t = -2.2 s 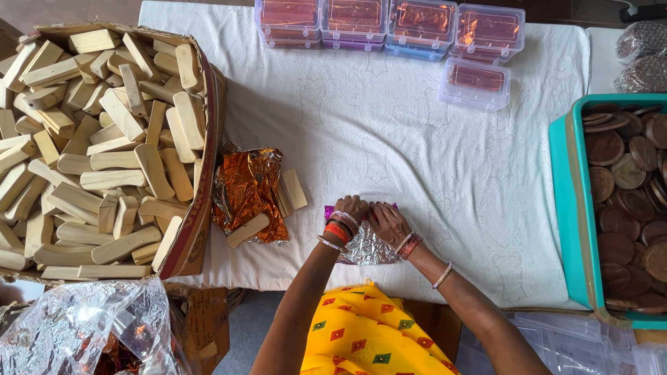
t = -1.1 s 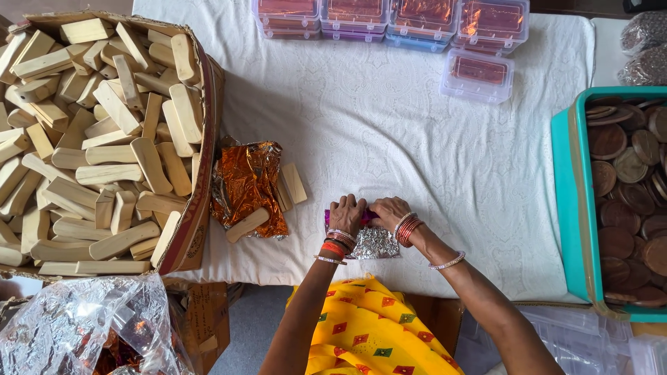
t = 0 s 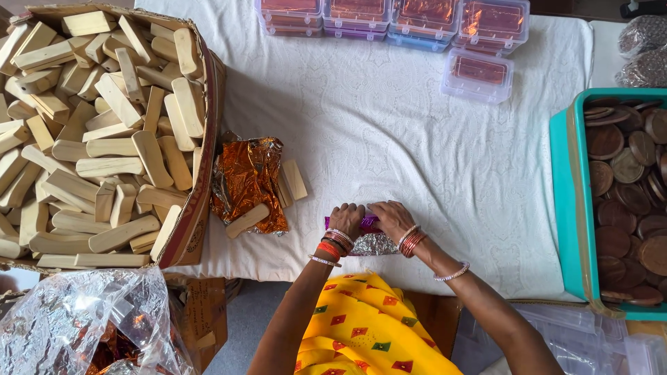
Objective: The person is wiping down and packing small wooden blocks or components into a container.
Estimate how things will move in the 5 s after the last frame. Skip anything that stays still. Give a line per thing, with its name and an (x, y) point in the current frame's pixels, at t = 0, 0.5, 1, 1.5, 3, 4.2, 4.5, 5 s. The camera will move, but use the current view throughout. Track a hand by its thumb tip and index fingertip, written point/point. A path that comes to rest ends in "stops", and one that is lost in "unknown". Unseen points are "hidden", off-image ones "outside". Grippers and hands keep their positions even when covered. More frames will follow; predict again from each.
purple foil-wrapped bundle: (367, 225) (366, 234) (370, 237) (365, 243) (358, 216) (369, 208) (372, 212) (377, 209)
clear plastic lidded box: (477, 76) (477, 76) (477, 76) (477, 76) (477, 76) (442, 126) (401, 177) (393, 181)
left hand: (368, 231)/(359, 215) (361, 229)/(364, 222) (360, 243)/(359, 228) (364, 253)/(361, 237) (354, 235)/(342, 221) (362, 226)/(351, 212) (361, 230)/(350, 214) (365, 223)/(359, 207)
right hand: (379, 214)/(371, 207) (382, 229)/(376, 226) (376, 247)/(372, 242) (375, 252)/(373, 225) (482, 103)/(482, 97) (441, 147)/(433, 143) (401, 204)/(393, 198) (405, 185)/(393, 174)

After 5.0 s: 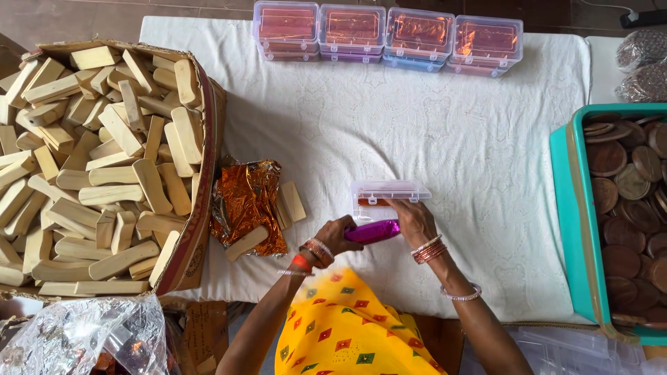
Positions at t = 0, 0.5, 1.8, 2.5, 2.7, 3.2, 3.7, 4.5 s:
purple foil-wrapped bundle: (372, 231) (380, 214) (384, 215) (384, 215) (384, 215) (384, 215) (384, 215) (383, 209)
left hand: (361, 246)/(354, 230) (378, 228)/(376, 205) (361, 233)/(366, 219) (362, 247)/(365, 224) (361, 247)/(359, 219) (352, 247)/(360, 223) (346, 255)/(364, 228) (351, 232)/(347, 208)
right hand: (399, 207)/(386, 195) (392, 223)/(379, 201) (401, 220)/(393, 208) (407, 236)/(410, 211) (403, 246)/(411, 220) (401, 239)/(409, 215) (412, 224)/(419, 215) (391, 215)/(415, 212)

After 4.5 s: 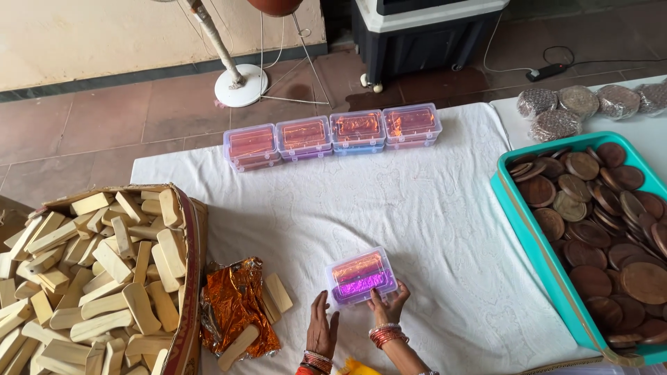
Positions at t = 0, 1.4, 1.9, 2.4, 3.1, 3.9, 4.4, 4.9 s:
purple foil-wrapped bundle: (363, 284) (476, 132) stops
clear plastic lidded box: (361, 276) (475, 126) stops
narrow pale wooden block: (268, 304) (268, 304) (268, 304) (268, 304) (268, 304) (268, 304) (268, 304) (281, 301)
flat pale wooden block: (278, 293) (278, 293) (278, 293) (278, 293) (278, 293) (278, 293) (278, 293) (269, 282)
right hand: (372, 290)/(396, 281) (487, 137)/(502, 144) (483, 141)/(499, 147) (364, 253)/(359, 228) outside/(391, 353) (399, 370)/(411, 371) (348, 338)/(349, 334) (284, 306)/(272, 290)

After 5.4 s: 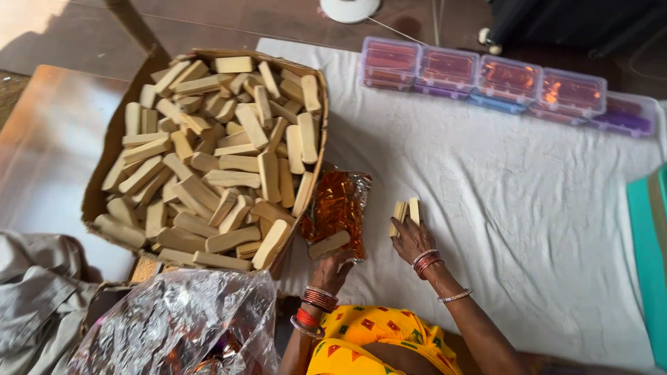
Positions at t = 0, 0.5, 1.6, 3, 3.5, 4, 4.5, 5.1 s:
narrow pale wooden block: (398, 217) (441, 240) (448, 228) (422, 238) (427, 243) (449, 243) hidden hidden
flat pale wooden block: (415, 210) (451, 243) (436, 230) stops
white wiping cloth: hidden outside outside outside outside (628, 359) (489, 238) (490, 235)
left hand: (353, 266)/(354, 256) (383, 282)/(386, 267) (421, 271)/(430, 239) (393, 254)/(378, 249) (400, 258)/(388, 240) (409, 231)/(420, 241) (422, 229)/(441, 226) (439, 225)/(451, 225)
right hand: (395, 242)/(393, 221) (421, 269)/(426, 252) (529, 256)/(521, 245) outside outside (633, 360)/(659, 362) (442, 255)/(440, 229) (456, 238)/(471, 214)

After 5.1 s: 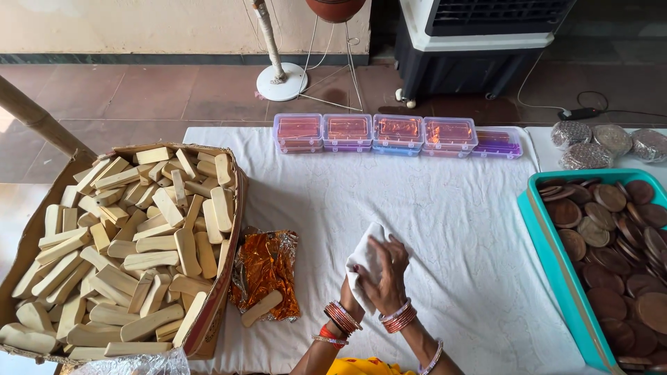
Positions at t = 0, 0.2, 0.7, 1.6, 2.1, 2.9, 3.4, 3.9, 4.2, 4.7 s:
narrow pale wooden block: hidden hidden hidden (361, 232) (353, 230) (388, 235) (385, 238) (371, 240) (385, 269) (354, 237)
white wiping cloth: (367, 258) (357, 261) (368, 236) (362, 259) (354, 265) (393, 225) (392, 226) (377, 217) (377, 225) (358, 263)
left hand: (355, 259)/(370, 257) (353, 258)/(360, 249) (362, 254)/(369, 236) (337, 240)/(354, 217) (330, 231)/(349, 212) (382, 258)/(383, 234) (378, 264)/(381, 237) (371, 255)/(366, 225) (380, 264)/(380, 236) (351, 244)/(354, 227)
right hand: (358, 267)/(367, 243) (359, 267)/(366, 239) (385, 239)/(385, 222) (361, 265)/(376, 232) (363, 269)/(371, 241) (408, 235)/(416, 203) (407, 240)/(408, 211) (381, 260)/(385, 239) (394, 238)/(388, 233) (379, 280)/(366, 258)

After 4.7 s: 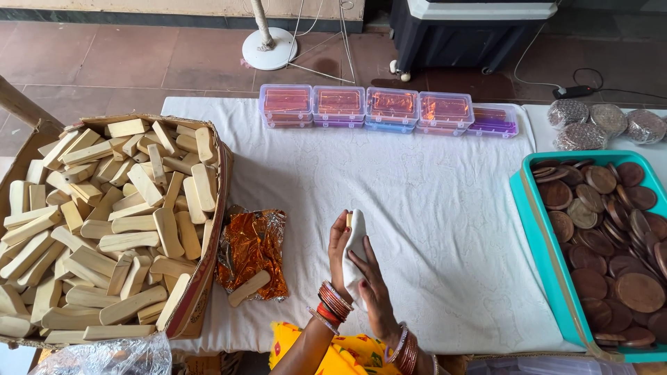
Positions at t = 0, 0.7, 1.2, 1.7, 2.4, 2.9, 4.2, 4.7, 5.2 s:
narrow pale wooden block: (349, 223) (375, 250) (369, 237) (359, 226) (388, 210) (378, 227) (379, 254) (358, 233) (357, 231)
white wiping cloth: (354, 255) (377, 240) (368, 276) (360, 269) (384, 245) (383, 236) (380, 222) (360, 266) (366, 246)
left hand: (346, 231)/(349, 213) (363, 247)/(376, 227) (366, 242)/(363, 217) (360, 234)/(354, 208) (373, 240)/(374, 216) (372, 243)/(369, 221) (377, 258)/(370, 230) (358, 242)/(349, 216) (355, 236)/(351, 211)
right hand: (375, 268)/(361, 245) (390, 233)/(395, 209) (376, 253)/(384, 228) (370, 262)/(372, 236) (386, 237)/(386, 218) (392, 231)/(390, 208) (395, 215)/(387, 198) (371, 266)/(373, 236) (377, 247)/(371, 228)

